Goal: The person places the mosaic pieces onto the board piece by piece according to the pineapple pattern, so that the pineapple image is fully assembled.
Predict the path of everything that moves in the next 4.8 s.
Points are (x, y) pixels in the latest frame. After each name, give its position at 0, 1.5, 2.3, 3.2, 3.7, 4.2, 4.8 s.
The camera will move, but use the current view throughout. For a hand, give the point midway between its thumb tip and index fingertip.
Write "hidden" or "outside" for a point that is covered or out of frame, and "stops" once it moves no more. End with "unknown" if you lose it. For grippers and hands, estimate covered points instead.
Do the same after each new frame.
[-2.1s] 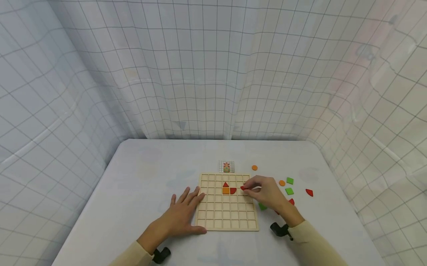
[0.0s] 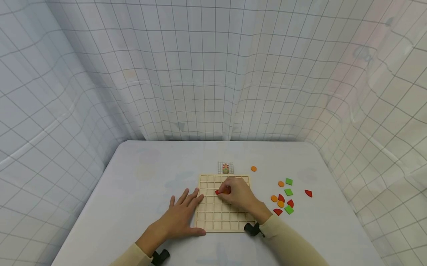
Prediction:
right hand: (212, 194) (211, 194) (216, 192) (240, 192) (256, 193) (266, 198) (268, 199)

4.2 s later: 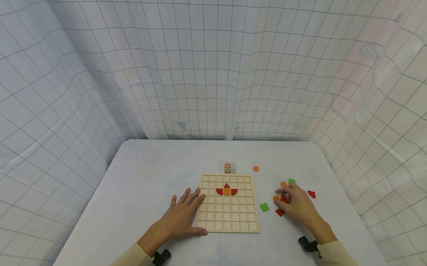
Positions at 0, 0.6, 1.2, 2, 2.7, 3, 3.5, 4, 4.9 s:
orange round mosaic piece: (276, 199) (277, 198) (272, 197) (256, 193) (240, 195) (234, 197) (230, 198) stops
right hand: (269, 198) (270, 200) (265, 198) (249, 194) (232, 196) (226, 197) (222, 198) stops

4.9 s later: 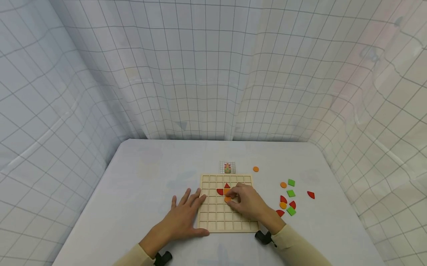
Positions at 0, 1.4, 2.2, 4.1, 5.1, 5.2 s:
red quarter-circle mosaic piece: (280, 213) (280, 213) (280, 213) (266, 205) (248, 198) (246, 198)
right hand: (219, 200) (245, 202) (267, 214) (258, 207) (238, 200) (237, 200)

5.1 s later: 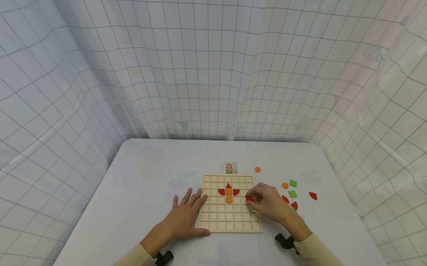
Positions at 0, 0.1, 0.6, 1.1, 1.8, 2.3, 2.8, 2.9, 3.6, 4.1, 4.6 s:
red quarter-circle mosaic piece: (250, 198) (248, 198) (244, 198) (240, 198) (238, 199) stops
right hand: (240, 200) (238, 200) (234, 199) (230, 200) (229, 201) (229, 200) (228, 201) (228, 201) (231, 202) (237, 201) (256, 199)

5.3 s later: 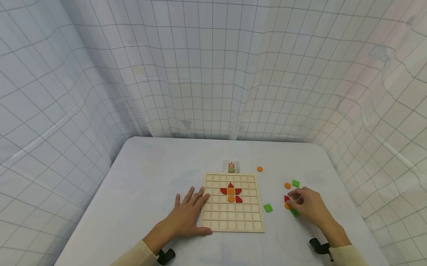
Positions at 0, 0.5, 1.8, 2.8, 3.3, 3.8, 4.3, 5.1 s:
red quarter-circle mosaic piece: (287, 199) (288, 198) (275, 196) (254, 194) (243, 193) (236, 195) (229, 197) (224, 200)
right hand: (280, 200) (277, 201) (267, 197) (246, 196) (236, 195) (229, 196) (222, 199) (217, 200)

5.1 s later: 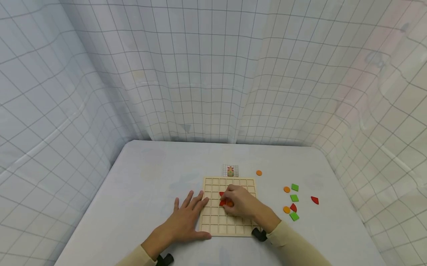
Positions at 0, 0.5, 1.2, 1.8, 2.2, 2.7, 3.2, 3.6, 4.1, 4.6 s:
right hand: (216, 204) (216, 204) (215, 206) (218, 207) (222, 205) (230, 204) (241, 202) (250, 201) (260, 199) (271, 198)

